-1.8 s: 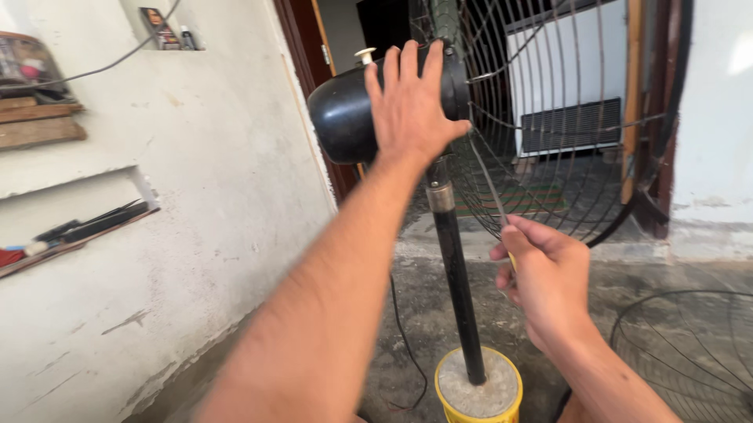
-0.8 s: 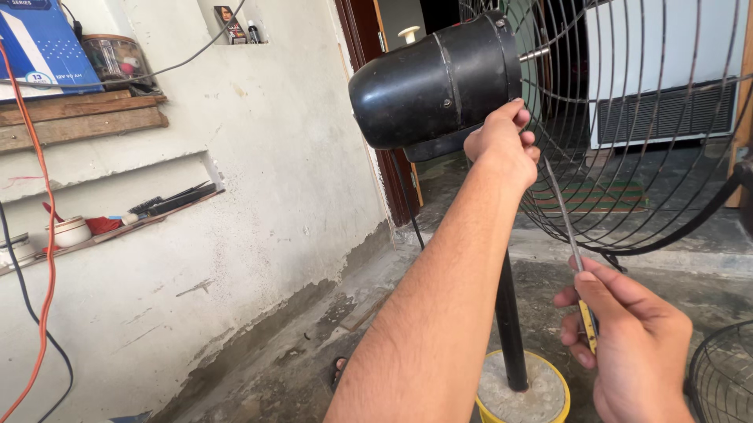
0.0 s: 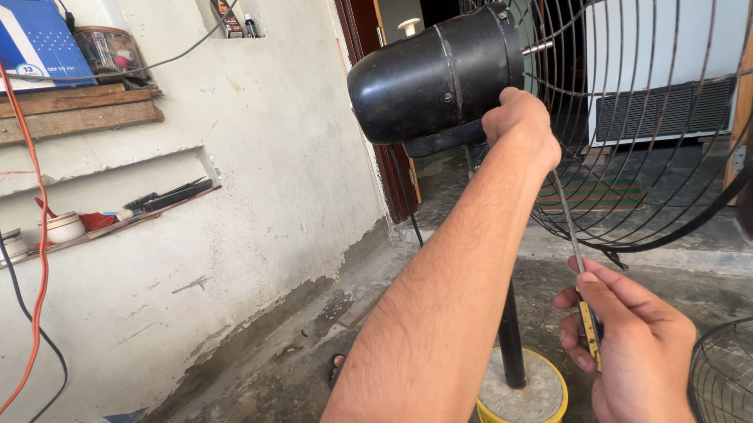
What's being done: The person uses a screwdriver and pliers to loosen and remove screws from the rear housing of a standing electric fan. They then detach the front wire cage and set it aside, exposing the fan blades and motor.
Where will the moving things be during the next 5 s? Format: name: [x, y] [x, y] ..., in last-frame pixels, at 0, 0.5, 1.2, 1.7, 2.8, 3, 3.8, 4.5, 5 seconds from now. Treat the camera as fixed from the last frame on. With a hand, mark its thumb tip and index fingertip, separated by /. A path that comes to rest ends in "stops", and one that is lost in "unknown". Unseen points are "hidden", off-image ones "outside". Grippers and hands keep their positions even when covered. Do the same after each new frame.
yellow and black screwdriver: [580, 263] [580, 253] [561, 188] [559, 189] [571, 183] [574, 181] [563, 187] [553, 200] [563, 246]
black pedestal fan with rear wire cage: [476, 82] [481, 78] [489, 74] [492, 70] [485, 82] [485, 83] [484, 87] [484, 85] [473, 71]
left hand: [510, 100]/[517, 118] [519, 93]/[495, 18] [527, 97]/outside [528, 101]/outside [522, 107]/[496, 6] [520, 111]/[495, 10] [505, 119]/[496, 14] [505, 121]/[497, 15] [526, 98]/[512, 108]
right hand: [586, 282]/[576, 264] [585, 268]/[577, 237] [572, 203]/[562, 200] [576, 198]/[555, 200] [591, 186]/[570, 185] [588, 180]/[568, 182] [555, 204]/[563, 186] [539, 225]/[554, 195] [544, 276]/[551, 247]

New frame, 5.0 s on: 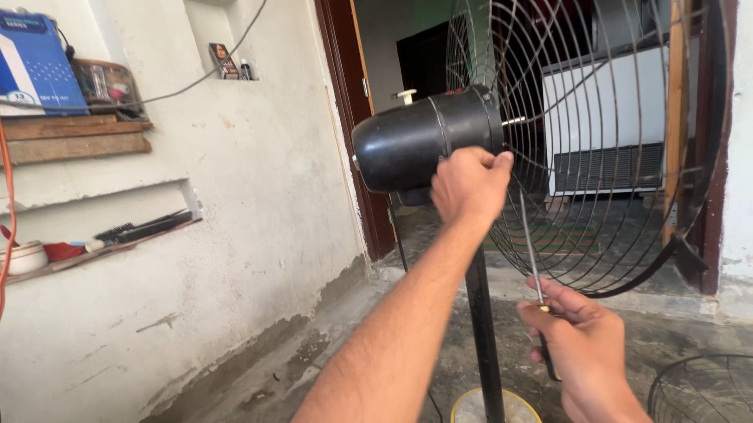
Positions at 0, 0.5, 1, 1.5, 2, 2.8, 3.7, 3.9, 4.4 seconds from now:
yellow and black screwdriver: [537, 282] [544, 298] [547, 301] [546, 308] [546, 300] [557, 295] [542, 260] [544, 254] [532, 249]
left hand: [503, 160]/[492, 166] [506, 152]/[502, 166] [504, 154]/[508, 168] [501, 159]/[504, 170] [502, 154]/[501, 169] [502, 160]/[500, 169] [509, 167]/[508, 165] stops
right hand: [523, 308]/[527, 283] [531, 323]/[532, 299] [534, 323]/[534, 300] [534, 328]/[533, 304] [545, 320]/[538, 301] [567, 328]/[559, 301] [541, 279]/[541, 261] [543, 276]/[546, 254] [530, 265]/[533, 247]

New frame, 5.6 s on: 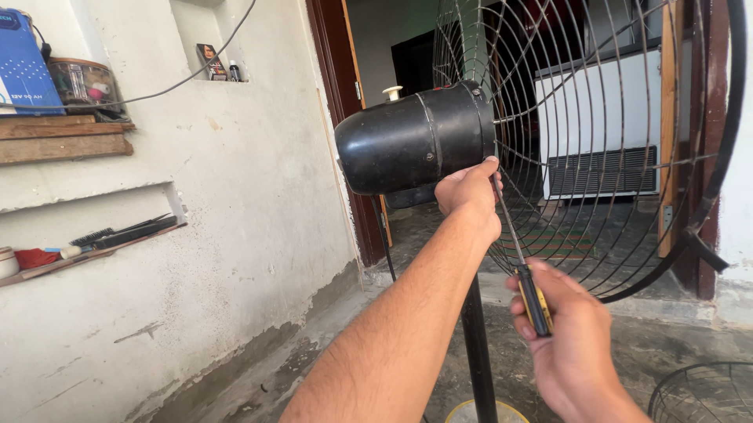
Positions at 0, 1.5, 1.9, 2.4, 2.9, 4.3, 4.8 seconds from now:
yellow and black screwdriver: [521, 258] [533, 251] [529, 248] [533, 257] [547, 273] [566, 299] [555, 333]
black pedestal fan with rear wire cage: [455, 137] [455, 135] [455, 136] [453, 134] [456, 136] [459, 148] outside
left hand: [495, 159]/[494, 167] [493, 160]/[500, 175] [493, 160]/[497, 175] [492, 156]/[493, 171] [495, 162]/[489, 170] [489, 162]/[499, 173] [503, 274]/[501, 283]
right hand: [545, 279]/[529, 273] [543, 273]/[552, 260] [539, 273]/[542, 261] [544, 280]/[547, 262] [560, 298]/[557, 280] [582, 325]/[575, 306] [569, 361]/[559, 335]

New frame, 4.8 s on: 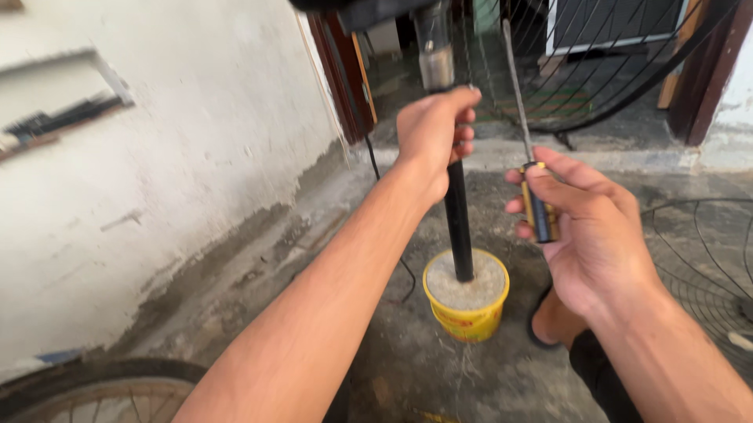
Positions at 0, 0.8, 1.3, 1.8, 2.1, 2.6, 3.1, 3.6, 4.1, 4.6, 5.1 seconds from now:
yellow and black screwdriver: [527, 147] [448, 310] [461, 319] [476, 292] [466, 285] [460, 278] [460, 276] [475, 275] [493, 241] [528, 192] [550, 159]
black pedestal fan with rear wire cage: [433, 18] [433, 18] [433, 18] [433, 18] [433, 18] [433, 18] [433, 18] [433, 18] [433, 18] [433, 18] outside
small metal screw: [473, 87] [420, 319] hidden hidden hidden hidden hidden hidden hidden hidden hidden
left hand: [475, 94]/[472, 107] [421, 324]/[422, 317] [434, 351]/[431, 338] [430, 347]/[430, 342] [428, 346]/[432, 339] [424, 342]/[430, 338] [422, 338]/[430, 335] [412, 333]/[420, 328] [387, 336]/[394, 328] [394, 133]/[390, 117] outside
right hand: [538, 173]/[531, 151] [422, 323]/[427, 329] [446, 330]/[448, 330] [473, 301]/[479, 300] [465, 294]/[471, 290] [459, 285]/[463, 282] [460, 286]/[463, 282] [473, 289]/[486, 286] [484, 255]/[483, 257] [516, 213]/[505, 190] [540, 184]/[524, 157]

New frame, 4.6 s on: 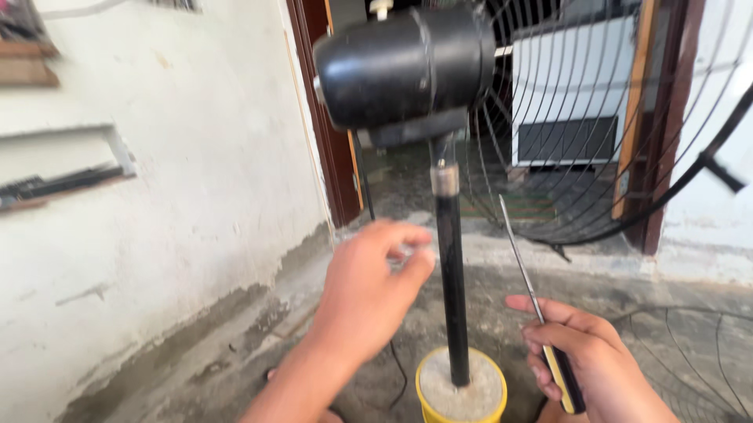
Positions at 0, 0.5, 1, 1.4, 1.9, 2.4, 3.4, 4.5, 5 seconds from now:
yellow and black screwdriver: [538, 311] [561, 285] [562, 286] [570, 282] [624, 118] [655, 111] outside [555, 63] [598, 180]
black pedestal fan with rear wire cage: [445, 68] [465, 46] [464, 54] [459, 63] [459, 46] [452, 37] outside outside outside
left hand: [429, 258]/[422, 239] [488, 115]/[487, 53] [496, 67]/[496, 5] [480, 32]/outside [480, 56]/outside [486, 57]/outside outside/[671, 23] [543, 97]/[441, 24] [300, 140]/[296, 109]
right hand: [528, 333]/[513, 305] [555, 311]/[534, 279] [561, 314]/[540, 286] [578, 317]/[559, 286] [624, 158]/[615, 126] [663, 143]/[662, 106] [745, 42]/[723, 33] [555, 143]/[533, 115] [577, 230]/[571, 217]

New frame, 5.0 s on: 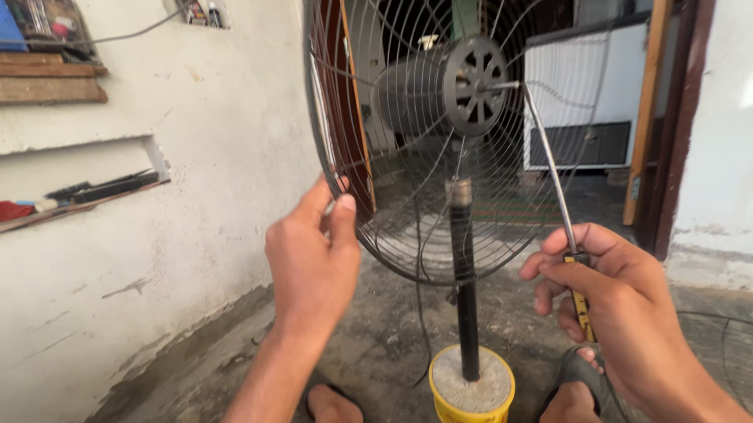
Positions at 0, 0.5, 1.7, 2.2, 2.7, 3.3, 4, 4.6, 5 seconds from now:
yellow and black screwdriver: [568, 230] [554, 233] [494, 217] [502, 225] [581, 223] [571, 250] [486, 283] [535, 301] [483, 292]
black pedestal fan with rear wire cage: [459, 92] [462, 102] [460, 110] [457, 115] [457, 114] [452, 113] [453, 113] [455, 112] [455, 106]
left hand: [345, 203]/[340, 177] [286, 198]/[285, 181] [464, 255]/[458, 206] [450, 252]/[448, 204] [446, 252]/[444, 204] [513, 297]/[497, 234] [495, 299]/[486, 272] [475, 296]/[463, 283] [472, 308]/[458, 285]
right hand: [552, 269]/[549, 258] [543, 267]/[545, 255] [498, 234]/[507, 201] [514, 242]/[510, 212] [582, 251]/[586, 255] [562, 288]/[575, 246] [500, 323]/[503, 284] [512, 325]/[545, 273] [489, 326]/[535, 251]

